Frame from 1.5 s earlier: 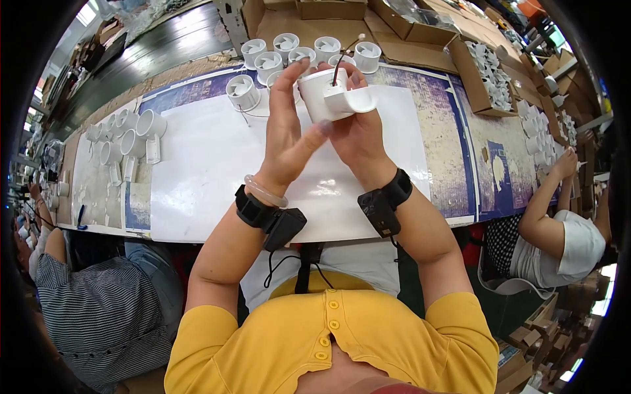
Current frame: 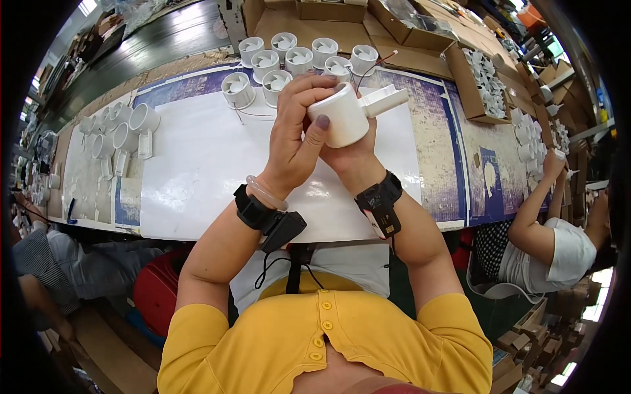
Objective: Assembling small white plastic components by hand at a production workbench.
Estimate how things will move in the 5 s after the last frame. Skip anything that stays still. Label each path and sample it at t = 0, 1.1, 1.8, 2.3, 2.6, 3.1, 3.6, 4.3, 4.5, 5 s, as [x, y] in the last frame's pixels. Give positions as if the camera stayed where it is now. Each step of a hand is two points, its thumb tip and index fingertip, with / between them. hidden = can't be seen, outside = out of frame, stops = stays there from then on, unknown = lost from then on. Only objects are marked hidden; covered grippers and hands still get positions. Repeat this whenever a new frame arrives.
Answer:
white handheld fan assembly with wires: [342, 115] [342, 108] [337, 97] [304, 104] [305, 105] [308, 106] [322, 104] [332, 96] [328, 102] [139, 138]
left hand: [346, 129]/[332, 91] [343, 134]/[324, 84] [323, 112]/[319, 75] [276, 95]/[308, 70] [284, 97]/[295, 72] [318, 104]/[294, 81] [334, 127]/[303, 66] [311, 99]/[307, 90] [331, 117]/[318, 101] [160, 154]/[157, 136]
right hand: [360, 90]/[334, 80] [377, 85]/[350, 77] [373, 69]/[344, 70] [341, 84]/[319, 82] [346, 76]/[318, 81] [337, 95]/[320, 80] [350, 77]/[313, 73] [360, 73]/[335, 65] [358, 74]/[343, 64] [342, 79]/[324, 63]

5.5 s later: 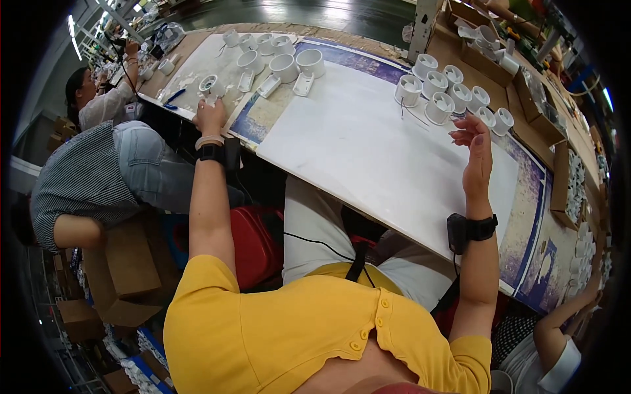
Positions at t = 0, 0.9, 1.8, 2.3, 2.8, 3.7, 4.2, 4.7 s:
white fan housing with grille and handle: [311, 62] [353, 65] [454, 122] [444, 120] [440, 116] [442, 120] [444, 106] [441, 103]
left hand: [218, 99]/[201, 100] [339, 89]/[323, 68] [438, 95]/[454, 130] [433, 99]/[444, 115] [425, 94]/[443, 122] [430, 103]/[444, 128] [441, 114]/[441, 92] [421, 88]/[448, 112]
right hand: [480, 136]/[465, 116] [470, 135]/[454, 120] [483, 140]/[494, 115] [423, 148]/[446, 129] [460, 150]/[461, 132] [497, 139]/[503, 128] [529, 145]/[533, 140] [450, 150]/[450, 135]

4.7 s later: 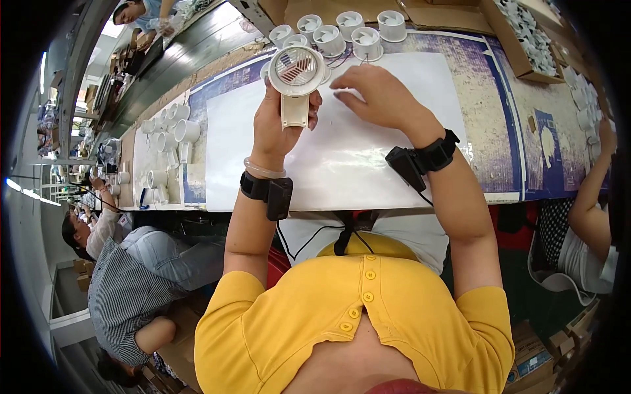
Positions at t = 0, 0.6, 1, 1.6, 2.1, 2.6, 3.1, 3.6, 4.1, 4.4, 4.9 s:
white fan housing with grille and handle: [297, 70] [283, 67] [348, 108] [318, 70] [301, 65] [301, 69] [303, 68] [305, 70] [308, 66] [324, 74] [327, 75]
white fan motor insert with wires: [367, 43] [367, 43] [367, 43] [364, 45] [359, 81] [358, 58] [355, 50] [321, 73] [319, 86] [341, 93] [328, 121]
left hand: [262, 78]/[307, 73] [263, 78]/[294, 70] [338, 115]/[335, 89] [288, 79]/[309, 74] [271, 77]/[305, 71] [271, 79]/[310, 69] [278, 80]/[306, 65] [279, 81]/[308, 66] [309, 86]/[307, 68] [321, 94]/[316, 80] [323, 95]/[316, 78]
right hand: [342, 101]/[336, 85] [336, 168]/[329, 163] [386, 37]/[387, 26] [364, 59]/[367, 47] [365, 70]/[364, 51] [356, 78]/[367, 48] [347, 63]/[382, 20] [333, 81]/[349, 36] [331, 95]/[340, 49] [359, 113]/[356, 67] [348, 95]/[350, 76]

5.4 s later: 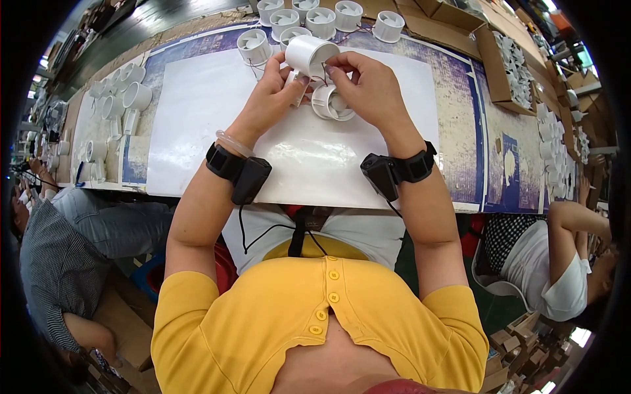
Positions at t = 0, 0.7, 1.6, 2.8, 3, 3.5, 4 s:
white fan motor insert with wires: [332, 102] [332, 102] [332, 102] [321, 115] [325, 110] [327, 110] [323, 105]
left hand: [302, 77]/[292, 55] [300, 78]/[294, 52] [303, 79]/[303, 52] [308, 82]/[311, 58] stops
right hand: [332, 71]/[333, 64] [322, 74]/[323, 64] [325, 80]/[319, 73] [327, 84]/[324, 74] [325, 84]/[323, 72] [323, 84]/[323, 72] [321, 82]/[316, 72]

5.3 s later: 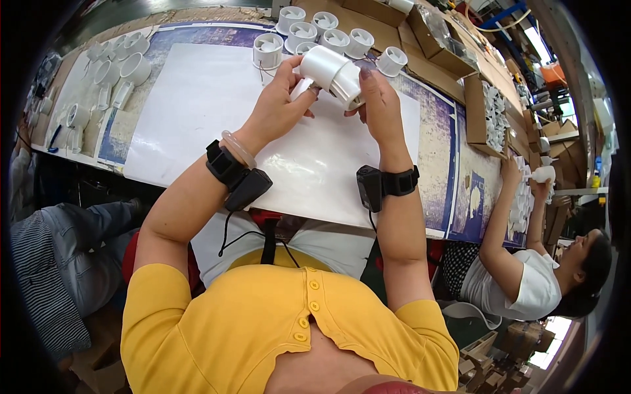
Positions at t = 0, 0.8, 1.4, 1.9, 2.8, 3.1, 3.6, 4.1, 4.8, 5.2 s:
white fan housing with grille and handle: [323, 67] [328, 84] [342, 91] [338, 92] [334, 95] [333, 95] [324, 98] [322, 99] [320, 94] [308, 80]
white fan motor insert with wires: [348, 87] [356, 83] [350, 81] [345, 80] [337, 87] [341, 86] [330, 84] [326, 84] [322, 80] [310, 67]
left hand: [316, 89]/[309, 64] [320, 96]/[325, 87] [323, 103]/[320, 92] [318, 103]/[315, 99] [313, 117]/[310, 111] [308, 64]/[326, 74] [308, 69]/[336, 85] [307, 74]/[330, 80] [311, 73]/[327, 63] [307, 73]/[310, 47]
right hand: [367, 68]/[350, 80] [367, 78]/[369, 65] [340, 88]/[345, 62] [335, 90]/[338, 63] [334, 110]/[324, 79] [338, 109]/[328, 73] [348, 83]/[318, 68] [340, 80]/[313, 68] [344, 85]/[339, 76] [329, 104]/[333, 97]

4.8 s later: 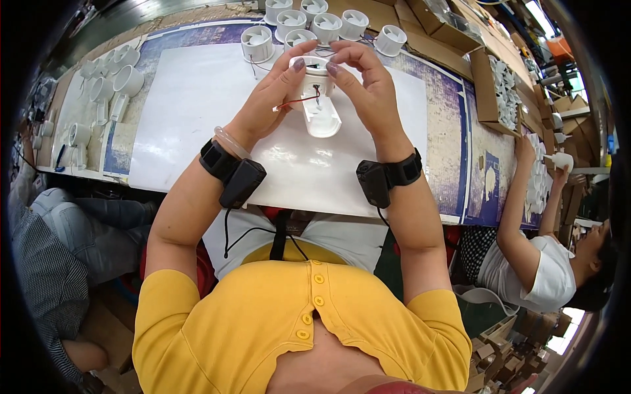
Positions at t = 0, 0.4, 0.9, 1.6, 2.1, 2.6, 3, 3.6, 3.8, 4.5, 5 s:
white fan housing with grille and handle: [312, 83] [297, 69] [293, 64] [303, 81] [305, 87] [308, 96] [310, 99] [315, 92] [311, 92] [313, 95] [323, 93]
white fan motor insert with wires: [313, 67] [297, 55] [293, 53] [306, 63] [305, 72] [306, 75] [306, 75] [312, 72] [311, 70] [324, 64] [320, 70]
left hand: [298, 62]/[316, 49] [294, 63]/[295, 35] [296, 64]/[289, 35] [288, 57]/[300, 54] [302, 74]/[307, 68] [305, 76]/[314, 68] [308, 77]/[319, 69] [332, 131]/[319, 56] [329, 128]/[320, 59] [329, 119]/[325, 68] [332, 124]/[335, 77]
right hand: [337, 70]/[330, 61] [322, 92]/[327, 83] [321, 97]/[325, 91] [332, 78]/[330, 74] [333, 69]/[329, 66] [329, 75]/[318, 59] [324, 76]/[312, 64] [326, 75]/[324, 68] [328, 76]/[328, 69] [335, 72]/[336, 64] [335, 66]/[328, 60]

